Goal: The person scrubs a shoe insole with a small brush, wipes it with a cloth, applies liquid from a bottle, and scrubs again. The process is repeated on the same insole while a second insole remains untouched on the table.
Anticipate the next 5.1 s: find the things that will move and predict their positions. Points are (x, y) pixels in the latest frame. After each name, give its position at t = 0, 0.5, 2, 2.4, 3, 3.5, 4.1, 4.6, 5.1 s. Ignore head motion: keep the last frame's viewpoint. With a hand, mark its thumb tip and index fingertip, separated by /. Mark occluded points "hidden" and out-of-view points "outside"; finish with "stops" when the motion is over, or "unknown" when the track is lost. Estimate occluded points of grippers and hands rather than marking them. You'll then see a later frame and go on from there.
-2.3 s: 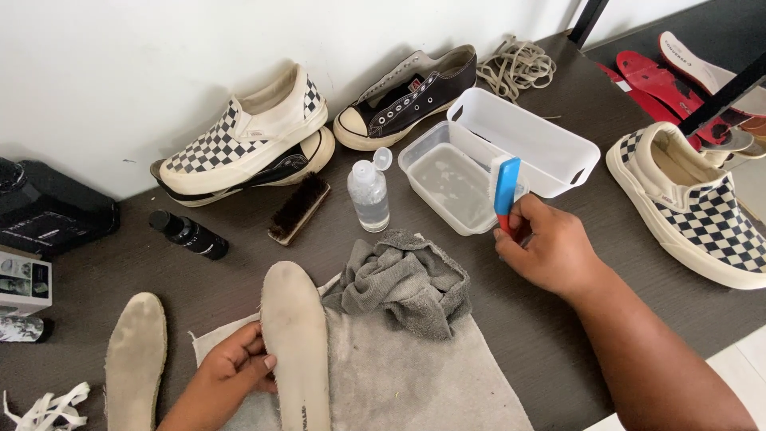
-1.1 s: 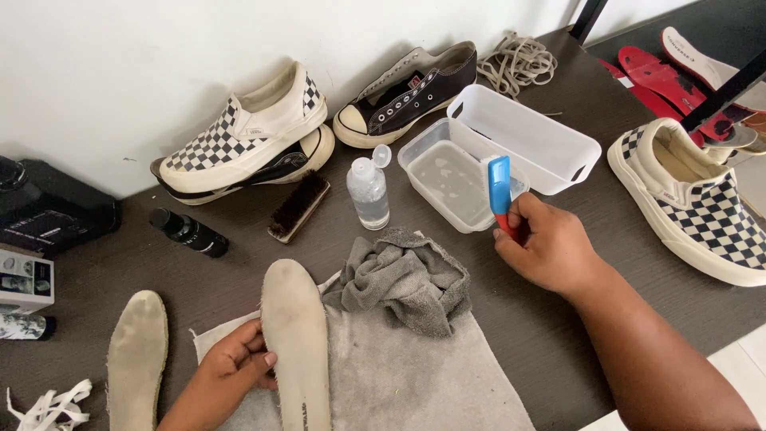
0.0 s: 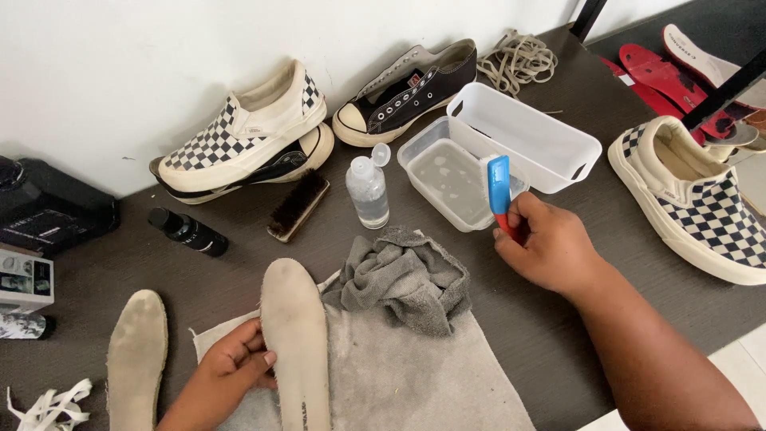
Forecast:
small blue and red brush: (502, 212) (502, 212) (518, 204) (405, 306) (311, 400) outside (327, 428) (321, 354) outside
beige shoe insole: (298, 356) (298, 355) (299, 361) (298, 359) (299, 382) (303, 376) stops
left hand: (275, 354)/(286, 318) (276, 354)/(285, 315) (279, 349)/(290, 317) (278, 356)/(285, 324) (293, 372)/(262, 318) (306, 427)/(307, 337) stops
right hand: (501, 236)/(518, 228) (502, 237)/(518, 229) (518, 223)/(534, 210) (415, 307)/(397, 285) (288, 371)/(319, 363) (297, 402)/(317, 386) (299, 393)/(313, 386) (300, 350)/(315, 346) (297, 415)/(312, 407)

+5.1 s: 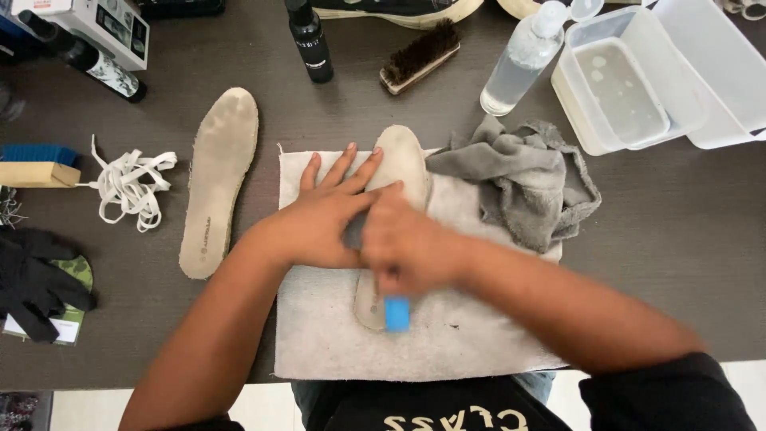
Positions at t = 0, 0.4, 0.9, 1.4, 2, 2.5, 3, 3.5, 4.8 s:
small blue and red brush: (397, 295) (406, 228) (397, 282) (411, 214) (410, 221) (388, 307) (399, 245) (403, 254) (403, 220)
left hand: (376, 270)/(396, 194) (377, 268)/(397, 191) (378, 284)/(396, 188) (361, 334)/(390, 188) stops
right hand: (372, 255)/(389, 253) (388, 215)/(408, 212) (378, 251)/(392, 242) (398, 203)/(397, 199) (398, 212)/(402, 202) (375, 275)/(378, 265) (387, 236)/(382, 230) (393, 232)/(397, 230) (394, 208)/(394, 203)

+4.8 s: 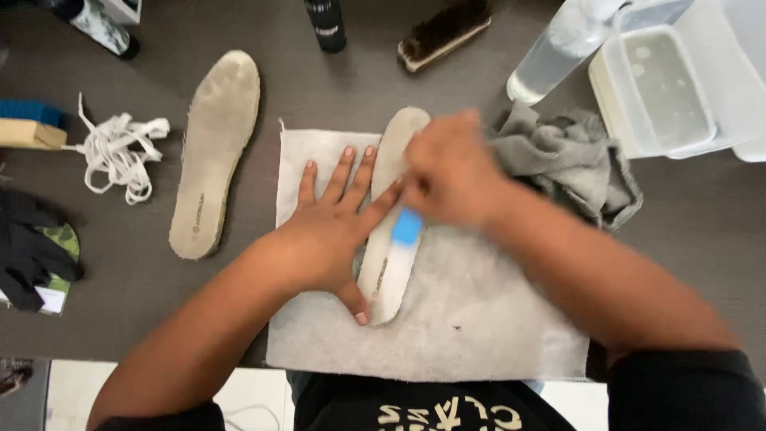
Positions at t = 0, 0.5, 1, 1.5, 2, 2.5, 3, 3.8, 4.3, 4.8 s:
small blue and red brush: (412, 211) (382, 298) (398, 226) (401, 227) (384, 285) (416, 207) (397, 284) (418, 222) (409, 252) (400, 263)
right hand: (403, 197)/(404, 192) (377, 250)/(387, 255) (387, 204)/(401, 206) (395, 200)/(411, 199) (378, 233)/(387, 238) (406, 192)/(417, 192) (388, 240)/(385, 236) (397, 209)/(398, 202) (402, 215)/(407, 215) (392, 234)/(403, 231)

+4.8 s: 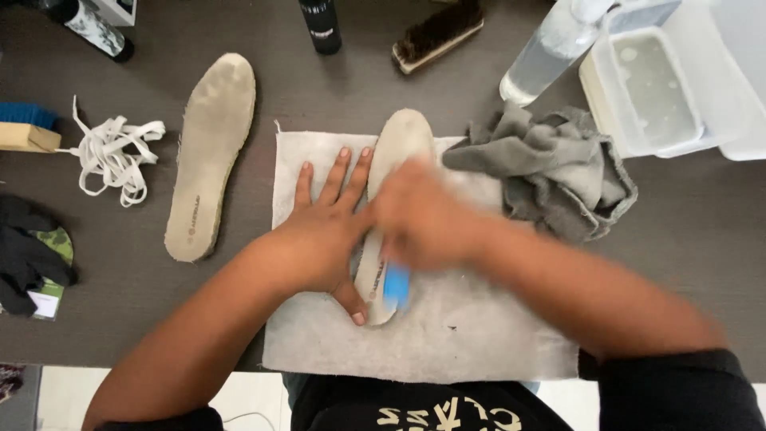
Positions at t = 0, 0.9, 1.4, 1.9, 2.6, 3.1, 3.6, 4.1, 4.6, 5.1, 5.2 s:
small blue and red brush: (397, 266) (406, 218) (389, 284) (391, 258) (381, 291) (416, 216) (400, 269) (404, 244) (401, 244) (383, 294) (391, 269)
right hand: (389, 237)/(400, 234) (396, 203)/(394, 201) (365, 255)/(364, 245) (387, 239)/(394, 238) (370, 244)/(382, 242) (406, 198)/(410, 194) (389, 231)/(395, 230) (392, 222)/(395, 219) (394, 217)/(402, 217) (373, 250)/(381, 251) (377, 232)/(381, 235)

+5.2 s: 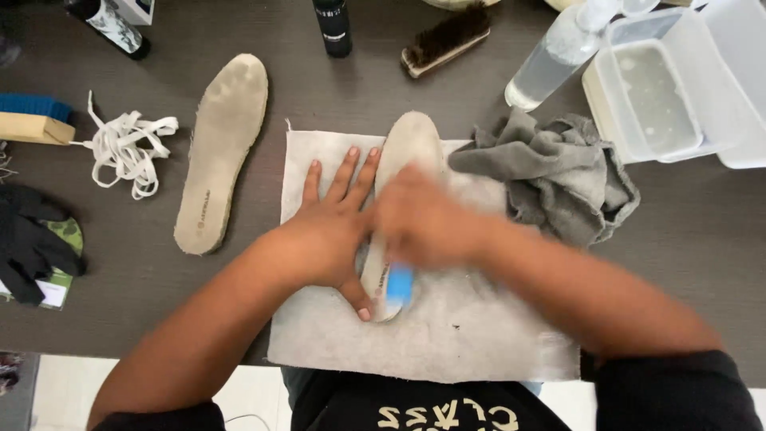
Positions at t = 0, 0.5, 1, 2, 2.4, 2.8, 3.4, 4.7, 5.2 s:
small blue and red brush: (401, 266) (393, 257) (411, 213) (413, 219) (394, 283) (397, 303) (402, 304) (396, 310) (417, 214)
right hand: (388, 229)/(392, 233) (385, 235)/(394, 235) (402, 194)/(413, 197) (398, 204)/(405, 197) (386, 246)/(396, 246) (381, 266)/(392, 255) (382, 261)/(395, 258) (379, 278)/(385, 267) (404, 199)/(409, 198)

